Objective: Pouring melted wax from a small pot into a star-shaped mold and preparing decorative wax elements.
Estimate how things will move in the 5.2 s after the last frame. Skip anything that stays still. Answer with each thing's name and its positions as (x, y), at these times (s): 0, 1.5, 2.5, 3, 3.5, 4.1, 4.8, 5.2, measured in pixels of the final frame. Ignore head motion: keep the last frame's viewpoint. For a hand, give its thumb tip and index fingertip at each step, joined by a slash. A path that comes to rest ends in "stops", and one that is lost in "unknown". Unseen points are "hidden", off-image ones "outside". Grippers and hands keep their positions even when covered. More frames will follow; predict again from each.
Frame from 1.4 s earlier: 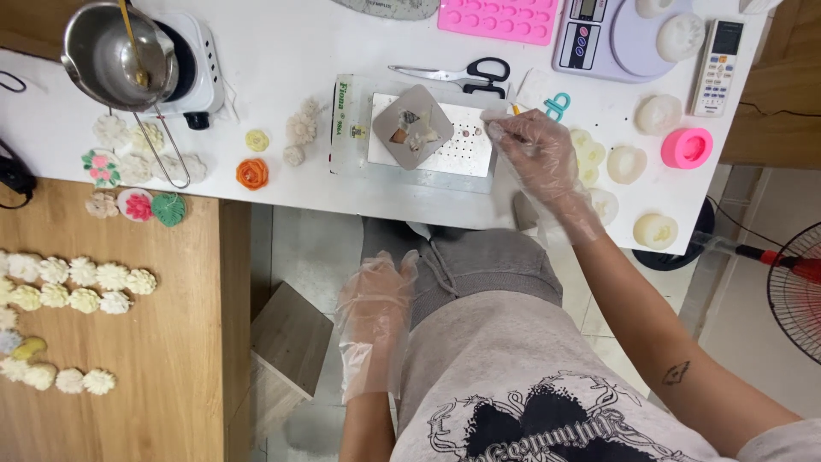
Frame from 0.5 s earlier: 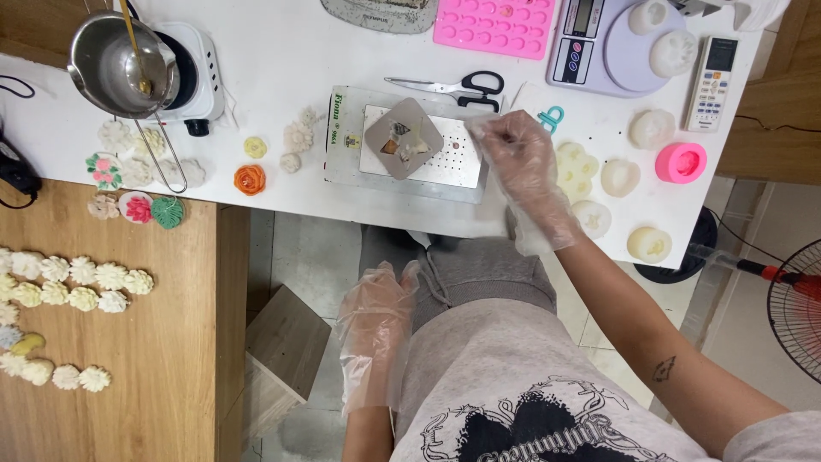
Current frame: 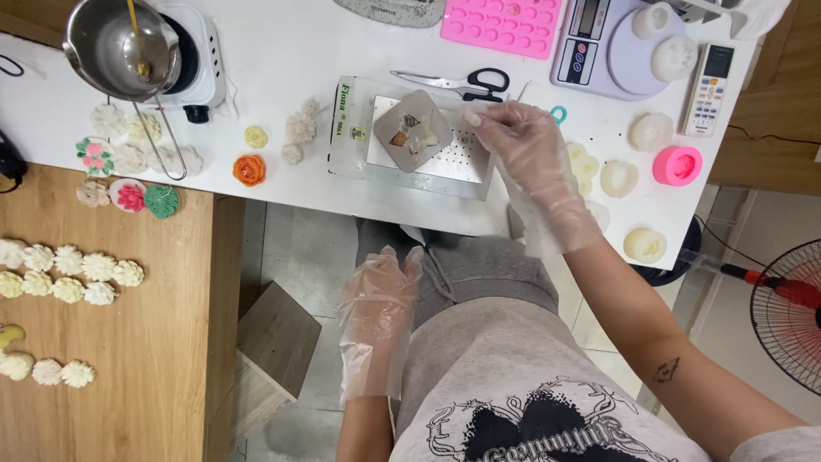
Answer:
right hand: (470, 122)/(472, 124) (437, 108)/(442, 105) (445, 142)/(436, 129) (471, 129)/(468, 123) (495, 154)/(493, 138) (474, 135)/(477, 132) (465, 139)/(467, 131) (475, 126)/(486, 132)

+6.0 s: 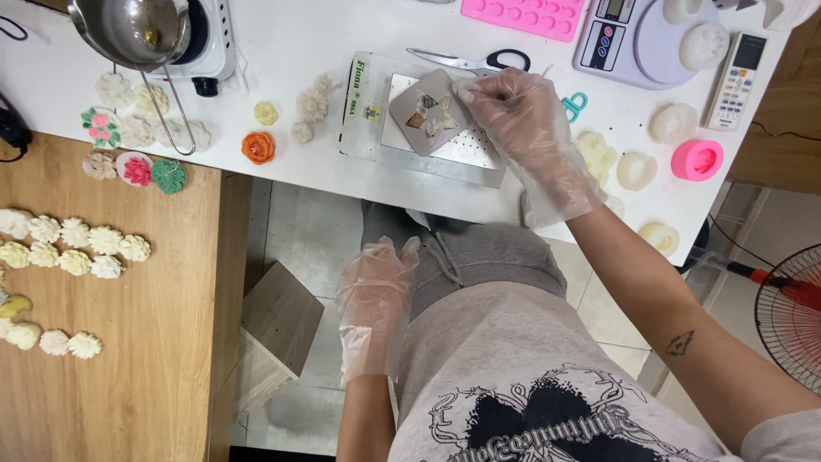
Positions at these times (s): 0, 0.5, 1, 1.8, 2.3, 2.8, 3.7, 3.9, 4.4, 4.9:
right hand: (462, 97)/(465, 95) (450, 98)/(453, 92) (451, 91)/(453, 85) (459, 140)/(454, 113) (463, 143)/(462, 111) (453, 143)/(462, 127) (457, 156)/(455, 134) (454, 142)/(473, 143) (458, 160)/(459, 140) (455, 154)/(467, 138)

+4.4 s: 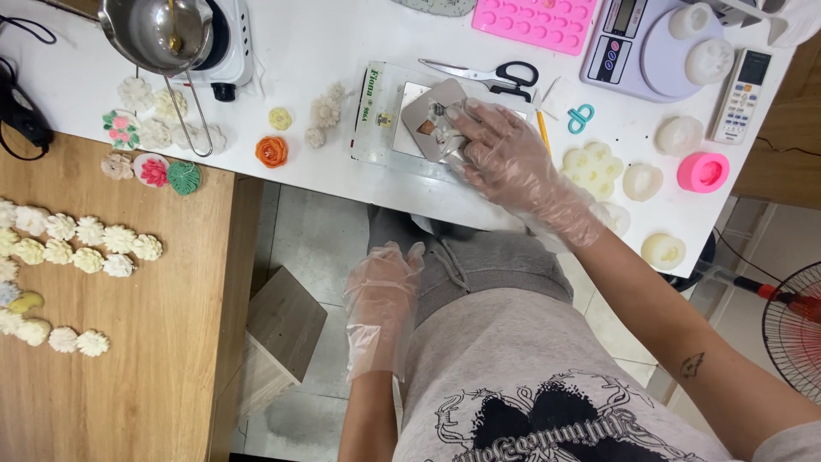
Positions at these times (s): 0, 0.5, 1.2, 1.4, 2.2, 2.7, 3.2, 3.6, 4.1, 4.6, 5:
left hand: (419, 245)/(396, 265) (420, 245)/(398, 266) (421, 248)/(398, 267) (422, 246)/(400, 265) (423, 250)/(399, 268) (336, 223)/(300, 208) (205, 126)/(231, 130) (216, 106)/(238, 108) (260, 129)/(269, 124) (241, 145)/(237, 141) (244, 111)/(228, 109)
right hand: (463, 166)/(465, 147) (460, 161)/(472, 145) (466, 157)/(479, 139) (463, 151)/(466, 119) (569, 95)/(545, 143) (537, 99)/(523, 156) (244, 149)/(266, 113) (218, 130)/(244, 91) (216, 100)/(238, 19) (364, 170)/(381, 156) (568, 122)/(580, 108)

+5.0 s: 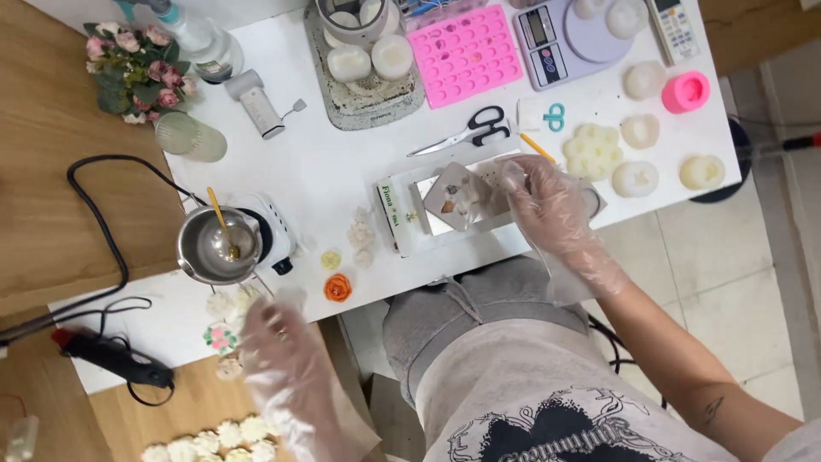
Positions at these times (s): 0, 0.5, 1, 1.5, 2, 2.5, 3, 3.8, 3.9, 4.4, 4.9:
gray star-shaped silicone mold: (457, 196) (457, 196) (457, 196) (457, 196) (457, 196) (436, 206) (434, 202) (428, 201) stops
yellow-handled craft knife: (534, 145) (534, 145) (534, 145) (534, 145) (534, 145) (534, 146) (535, 149) (521, 174) (487, 208) (463, 222) (465, 228)
left hand: (284, 306)/(270, 305) (413, 258)/(371, 264) (429, 247)/(362, 254) (457, 258)/(384, 249) (460, 226)/(384, 204) (456, 222)/(393, 201) (446, 223)/(388, 201) (445, 228)/(384, 203) (442, 227)/(382, 203) stops
right hand: (508, 181)/(511, 164) (530, 161)/(522, 140) (521, 108)/(523, 106) (521, 143)/(518, 133) (525, 144)/(518, 136) (539, 154)/(539, 133) (530, 151)/(537, 141) (523, 168)/(514, 161) (493, 196)/(480, 186) (470, 206)/(461, 202) (470, 218)/(454, 204)

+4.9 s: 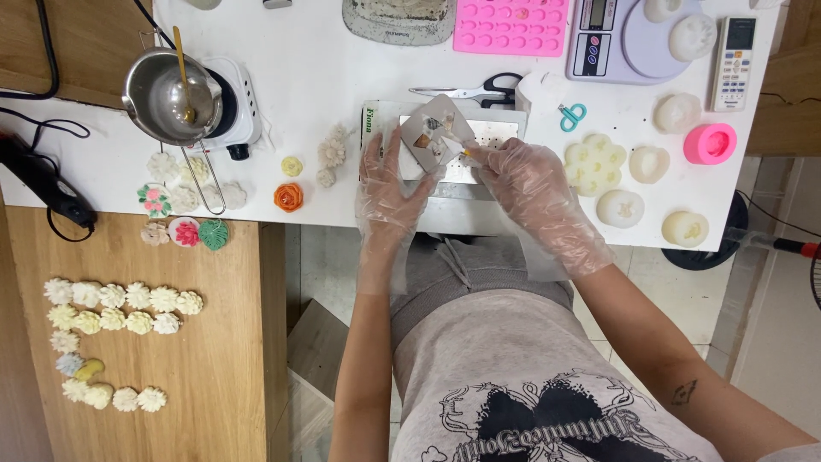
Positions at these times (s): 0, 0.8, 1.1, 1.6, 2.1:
yellow-handled craft knife: (468, 151) (465, 155) (465, 161) (440, 148) (228, 123)
left hand: (438, 176)/(395, 126) (437, 178)/(394, 128) (438, 176)/(394, 128) (415, 185)/(364, 144) (266, 233)/(222, 221)
right hand: (476, 172)/(467, 149) (477, 175)/(465, 156) (478, 176)/(468, 163) (462, 171)/(447, 144) (263, 131)/(234, 120)

